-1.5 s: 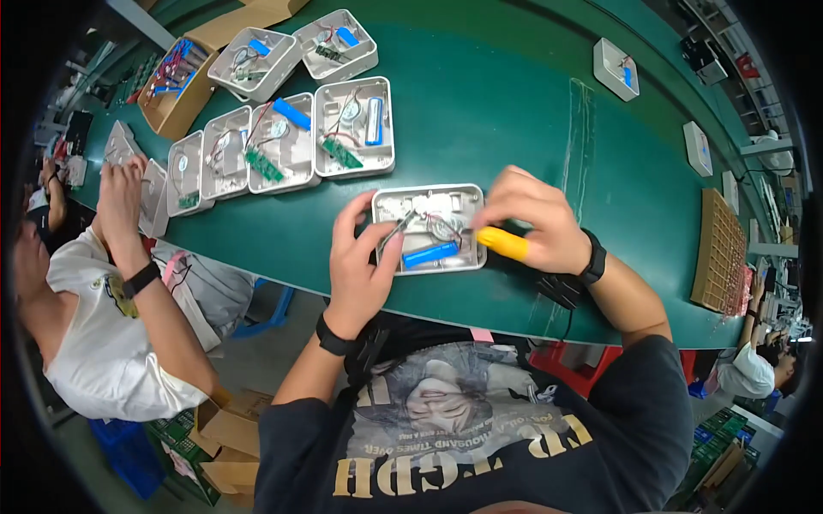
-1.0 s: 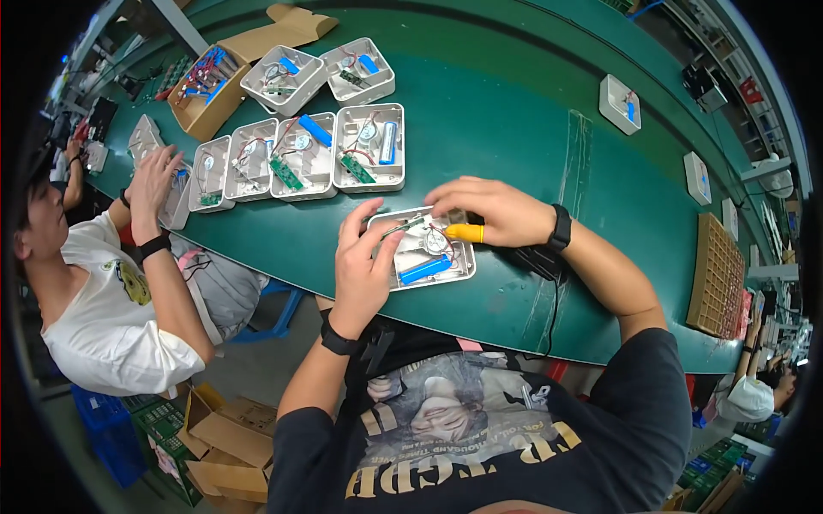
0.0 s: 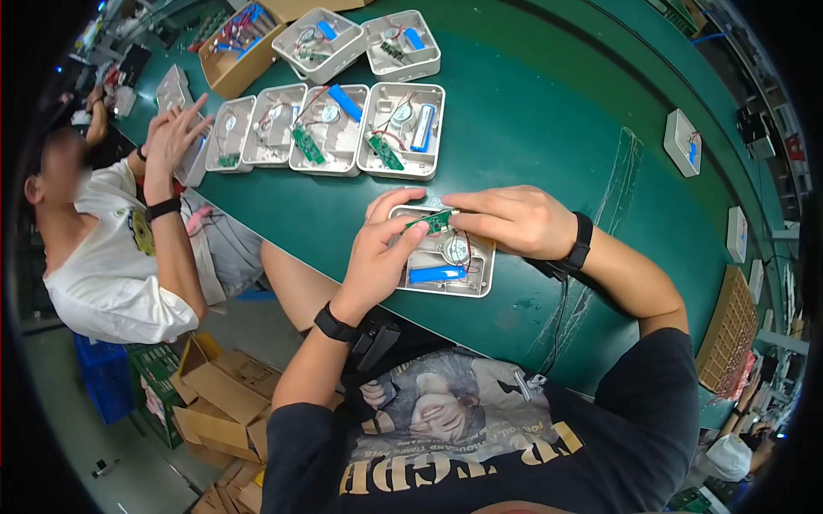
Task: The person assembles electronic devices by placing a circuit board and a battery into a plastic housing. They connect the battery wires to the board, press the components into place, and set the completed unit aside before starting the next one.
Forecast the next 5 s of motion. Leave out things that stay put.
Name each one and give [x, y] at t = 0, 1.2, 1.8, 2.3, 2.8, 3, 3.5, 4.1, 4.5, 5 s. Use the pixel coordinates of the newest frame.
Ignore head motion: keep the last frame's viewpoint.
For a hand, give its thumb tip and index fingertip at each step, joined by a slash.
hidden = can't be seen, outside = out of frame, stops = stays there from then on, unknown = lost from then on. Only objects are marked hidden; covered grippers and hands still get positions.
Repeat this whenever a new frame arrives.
white plastic housing: [442, 252] [456, 255] [428, 236] [422, 251] [408, 250] [408, 250] [380, 281] [366, 272] [378, 282] [374, 283]
green circuit board: [431, 222] [456, 193] [448, 187] [444, 193] [422, 194] [381, 195] [391, 274] [400, 255] [402, 228] [374, 246]
blue cylindrical battery: [437, 274] [444, 268] [452, 247] [436, 266] [379, 265] [333, 250] [394, 209] [380, 201] stops
left hand: [424, 230]/[431, 226] [422, 260]/[415, 197] [455, 275]/[435, 247] [456, 277]/[430, 250] [403, 277]/[393, 262] [351, 265]/[351, 225] [389, 220]/[397, 200] [344, 237]/[348, 208] [360, 262]/[366, 225] [366, 263]/[361, 239]
right hand: [472, 234]/[459, 219] [489, 223]/[488, 209] [474, 217]/[480, 203] [471, 219]/[477, 209] [453, 221]/[457, 210] [415, 222]/[417, 211] [422, 296]/[420, 285] [429, 279]/[427, 265] [423, 257]/[422, 242] [408, 265]/[399, 249]

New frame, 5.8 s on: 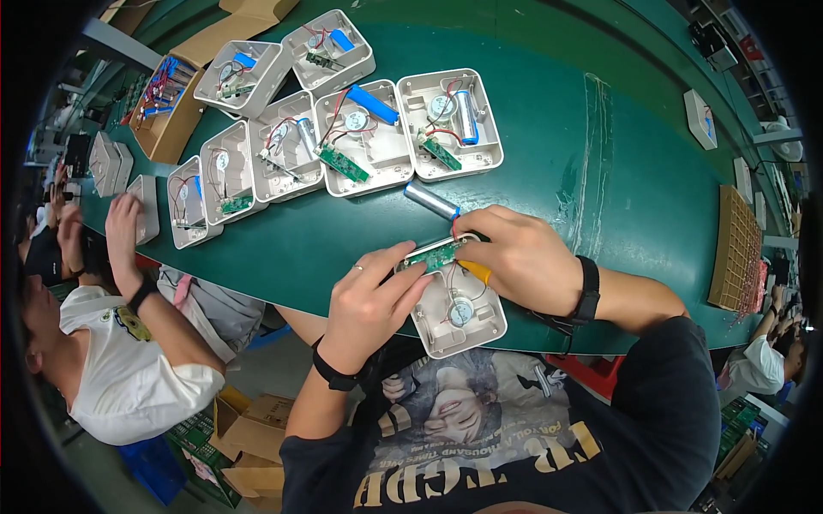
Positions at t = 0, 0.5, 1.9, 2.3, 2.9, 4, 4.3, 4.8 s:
white plastic housing: [454, 298] [448, 298] [380, 296] [375, 298] [390, 289] [398, 285] [398, 282] [398, 290]
green circuit board: [435, 257] [430, 260] [375, 248] [367, 251] [378, 257] [373, 249] [367, 250] [374, 251]
blue cylindrical battery: [432, 200] [432, 200] [432, 200] [432, 200] [432, 200] [432, 200] [407, 226] [406, 256]
left hand: [422, 278]/[418, 267] [415, 282]/[414, 271] [363, 267]/[355, 264] [365, 273]/[357, 270] [381, 271]/[374, 272] [377, 282]/[385, 257] [378, 285]/[395, 261] [386, 285]/[395, 268]
right hand: [477, 268]/[463, 257] [490, 249]/[468, 238] unknown

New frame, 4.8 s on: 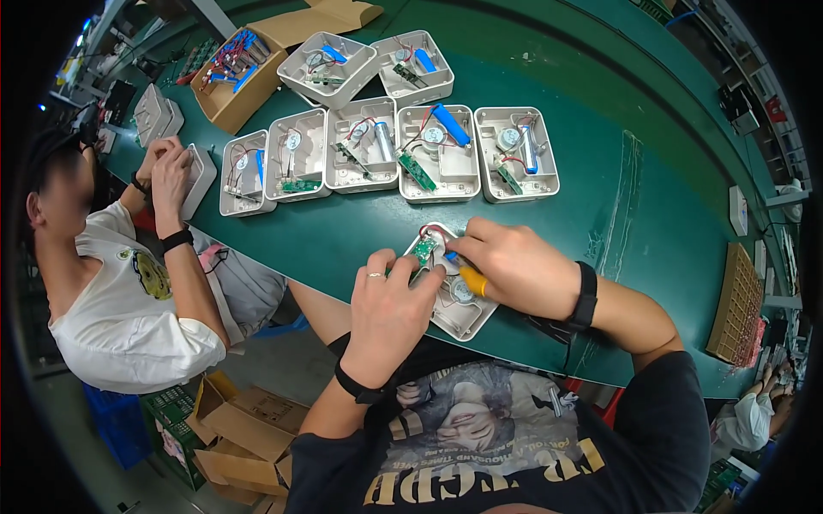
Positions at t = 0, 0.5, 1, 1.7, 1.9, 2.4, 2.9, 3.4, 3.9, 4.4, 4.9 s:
white plastic housing: [451, 283] [411, 310] [407, 314] [406, 325] [440, 300] [560, 265] [666, 135] [646, 117] [691, 142] stops
green circuit board: [422, 252] [435, 255] [434, 254] [426, 260] [432, 253] [518, 260] hidden hidden hidden hidden hidden
blue cylindrical battery: [455, 258] [457, 257] [457, 261] [471, 268] [472, 266] [564, 265] [678, 140] [681, 140] [688, 140] stops
white plastic housing: [516, 153] [516, 153] [516, 153] [516, 153] [516, 153] [516, 153] [523, 200] [465, 253] [458, 259] [474, 257] [464, 259]
green circuit board: [508, 180] [508, 180] [508, 180] [508, 180] [508, 180] [508, 180] [505, 221] [432, 261] [434, 258] hidden hidden
blue cylindrical battery: [529, 149] [529, 149] [529, 149] [529, 149] [529, 149] [529, 149] [537, 195] [479, 265] [472, 276] [477, 275] [482, 279]
left hand: [426, 287]/[439, 271] [441, 285]/[447, 272] [443, 282]/[445, 270] [438, 291]/[444, 272] [434, 326]/[445, 312] [486, 272]/[499, 246] [503, 263]/[500, 243] [430, 293]/[427, 276] [429, 271]/[424, 251] [442, 265]/[441, 249] [443, 256]/[443, 244]
right hand: [470, 277]/[449, 253] [476, 268]/[465, 246] [473, 265]/[458, 245] [502, 277]/[486, 249] [497, 283]/[483, 253] [585, 277]/[573, 265] [684, 162]/[678, 154] [671, 142]/[665, 128] [496, 270]/[488, 253] [485, 292]/[476, 271] [486, 294]/[484, 267]

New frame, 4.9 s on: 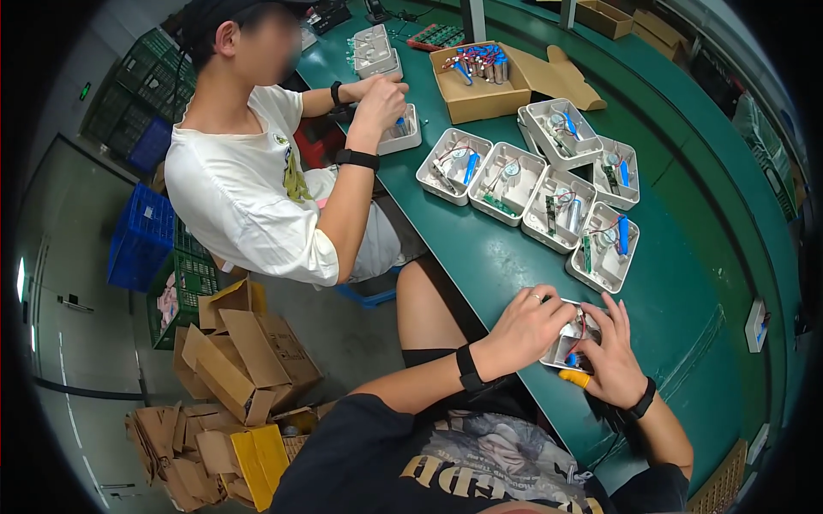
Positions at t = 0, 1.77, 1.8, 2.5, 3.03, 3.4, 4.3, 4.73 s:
white plastic housing: [574, 337] [582, 351] [582, 350] [578, 356] [574, 361] [578, 354] stops
green circuit board: hidden [585, 331] [587, 330] [604, 321] [574, 328] [570, 323] [576, 323] [585, 328]
left hand: [559, 326]/[567, 317] [570, 340]/[571, 313] [566, 339]/[566, 310] [554, 346]/[566, 311] [567, 345]/[572, 320] [556, 336]/[560, 319] [553, 338]/[563, 328] [563, 338]/[567, 330]
right hand: [567, 373]/[580, 352] [603, 349]/[602, 336] [603, 349]/[603, 337] [614, 344]/[620, 336] [598, 349]/[599, 332] [595, 344]/[594, 326] [593, 351]/[593, 338] [598, 353]/[595, 338]

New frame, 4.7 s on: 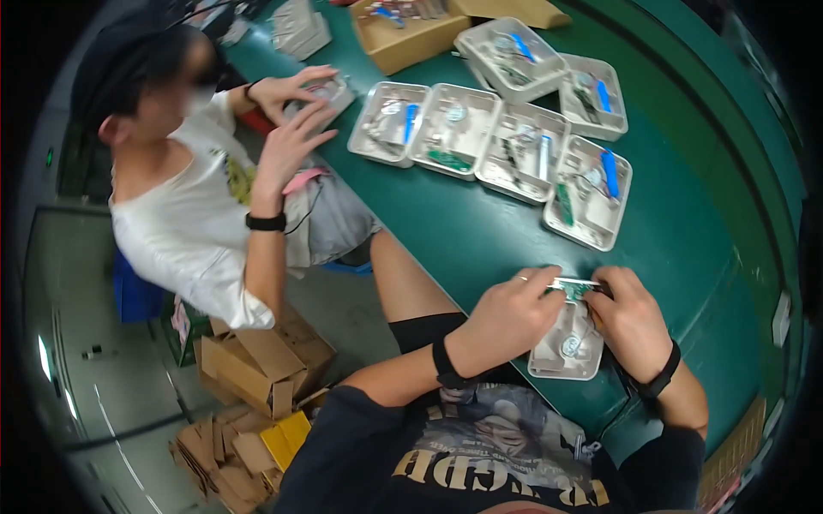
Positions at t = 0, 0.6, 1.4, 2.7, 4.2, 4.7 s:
white plastic housing: [567, 329] [559, 334] [537, 323] [466, 292] [465, 300] [478, 310]
green circuit board: [574, 292] [558, 291] [536, 290] [469, 261] [477, 266] [484, 269]
blue cylindrical battery: hidden [582, 285] [582, 285] [508, 292] [513, 298] [520, 305]
left hand: [549, 303]/[553, 294] [538, 314]/[534, 310] [528, 303]/[523, 301] [459, 280]/[458, 274] [466, 284]/[463, 277] [475, 288]/[472, 281]
right hand: [593, 317]/[587, 301] [598, 343]/[602, 315] [562, 332]/[560, 314] [517, 317]/[515, 268] [513, 289]/[509, 266] [533, 331]/[539, 282]

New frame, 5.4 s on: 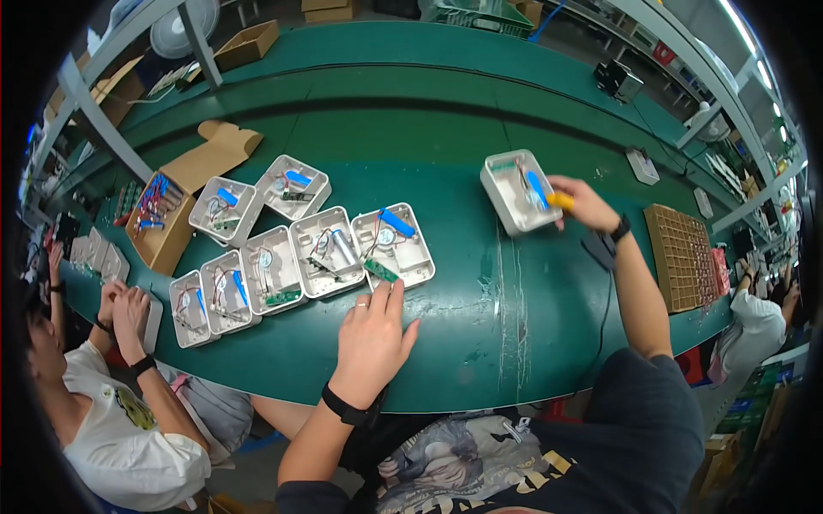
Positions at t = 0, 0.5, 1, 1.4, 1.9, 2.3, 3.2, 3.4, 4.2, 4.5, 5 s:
white plastic housing: [519, 191] [530, 134] [473, 183] stops
blue cylindrical battery: [536, 188] [543, 136] [488, 183] stops
white plastic housing: [393, 247] [360, 338] [350, 353] [351, 350] [355, 351] [356, 358] [377, 362] [378, 361] [372, 354] stops
green circuit board: [381, 271] [334, 337] [318, 344] [324, 344] [336, 341] [333, 339] [337, 343] [341, 339] [333, 345] stops
blue cylindrical battery: [397, 224] [387, 333] [369, 353] [360, 350] hidden hidden hidden hidden [338, 318] stops
left hand: [409, 322]/[399, 294] [346, 359]/[329, 342] [323, 355]/[312, 338] [325, 352]/[315, 336] [329, 343]/[321, 326] [324, 358]/[299, 335] [352, 357]/[334, 332] [351, 359]/[341, 345] [346, 363]/[340, 363] stops
right hand: [545, 198]/[532, 187] [547, 138]/[548, 147] [405, 343]/[383, 320] [378, 349]/[359, 330] [385, 314]/[365, 306] [374, 333]/[356, 330] [369, 334]/[357, 329] [371, 333]/[362, 329] [387, 341]/[370, 329] [388, 358]/[371, 346] [392, 359]/[375, 345]

